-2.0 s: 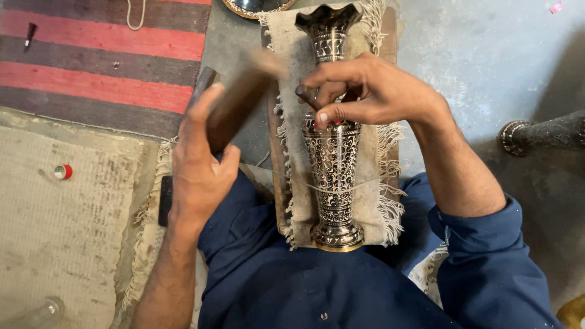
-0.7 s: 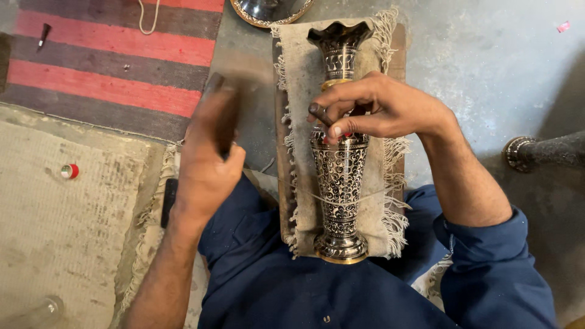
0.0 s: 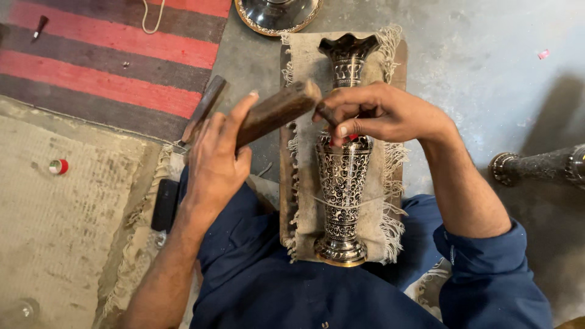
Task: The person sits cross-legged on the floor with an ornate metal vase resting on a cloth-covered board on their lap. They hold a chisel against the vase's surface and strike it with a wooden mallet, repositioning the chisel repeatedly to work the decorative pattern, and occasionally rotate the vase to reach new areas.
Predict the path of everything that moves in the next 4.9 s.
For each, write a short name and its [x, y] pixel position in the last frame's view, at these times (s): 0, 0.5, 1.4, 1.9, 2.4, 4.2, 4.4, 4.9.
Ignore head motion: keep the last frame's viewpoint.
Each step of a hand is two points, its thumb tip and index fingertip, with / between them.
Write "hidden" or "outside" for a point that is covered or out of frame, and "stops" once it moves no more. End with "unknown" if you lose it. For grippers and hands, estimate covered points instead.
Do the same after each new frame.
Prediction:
ornate engraved metal vase with fluted rim: [344, 158] [344, 158] [344, 158] [341, 163] [337, 165] hidden [354, 97] [346, 112]
wooden stick mallet: [256, 122] [237, 136] [226, 181] [256, 251] [251, 275] stops
small steel chisel: [330, 119] [316, 125] [394, 105] [317, 125] [395, 213] [395, 250] [391, 251] [393, 244]
wooden board covered with fringed cloth: [343, 146] [343, 146] [343, 146] [340, 158] [333, 157] stops
thin string loop: [342, 207] [342, 207] [342, 207] [342, 207] [327, 204] [329, 211] [326, 210] [338, 210]
left hand: [240, 148]/[248, 99] [247, 161]/[230, 115] [232, 198]/[222, 166] [255, 267]/[253, 237] [294, 128]/[297, 104] unknown
right hand: [344, 132]/[318, 108] [330, 137]/[301, 123] [390, 107]/[390, 99] [316, 142]/[325, 119] [388, 213]/[371, 197] [372, 241]/[382, 249] [370, 242]/[379, 249] [373, 235]/[378, 239]

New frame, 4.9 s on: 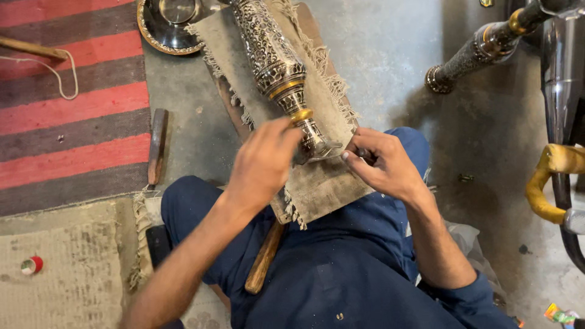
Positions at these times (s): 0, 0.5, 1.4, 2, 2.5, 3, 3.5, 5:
ornate engraved metal vase with fluted rim: [273, 60] [274, 64] [281, 76] [288, 92] stops
wooden stick mallet: [266, 255] [266, 255] hidden hidden [281, 237] [237, 256] [170, 170] [198, 98]
small steel chisel: [366, 155] [365, 143] [360, 168] [405, 162] [375, 100] [308, 87] [301, 91] [297, 95]
thin string loop: [313, 159] [312, 149] [295, 148] stops
left hand: [292, 157]/[303, 137] [283, 158]/[274, 164] [314, 180]/[329, 156] [322, 197]/[338, 170] [282, 248]/[273, 238] [242, 243]/[238, 228] [204, 195]/[183, 168] [188, 106]/[199, 68]
right hand: [346, 156]/[352, 158] [341, 143]/[351, 146] [349, 162]/[344, 155] [383, 151]/[386, 151] [365, 112]/[369, 99] [299, 97]/[305, 83] [294, 99]/[305, 85] [291, 102]/[297, 83]

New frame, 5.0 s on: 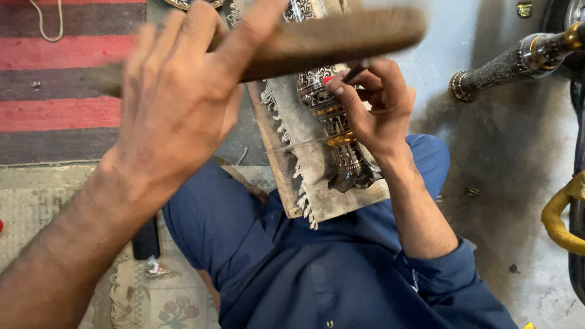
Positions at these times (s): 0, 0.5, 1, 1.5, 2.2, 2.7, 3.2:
wooden stick mallet: [256, 53] [218, 42] [230, 29] [280, 32] [312, 11] [257, 10] outside
small steel chisel: [350, 75] [351, 74] [354, 68] [371, 59] [369, 65] stops
left hand: [226, 65]/[262, 10] [221, 49]/outside [229, 41]/outside [239, 72]/outside [260, 35]/outside [256, 24]/outside [248, 16]/outside
right hand: [339, 83]/[356, 60] [340, 81]/[355, 58] [344, 75]/[360, 53] [359, 70]/[375, 52] [355, 75]/[377, 55] [353, 77]/[373, 55] [353, 75]/[370, 56]

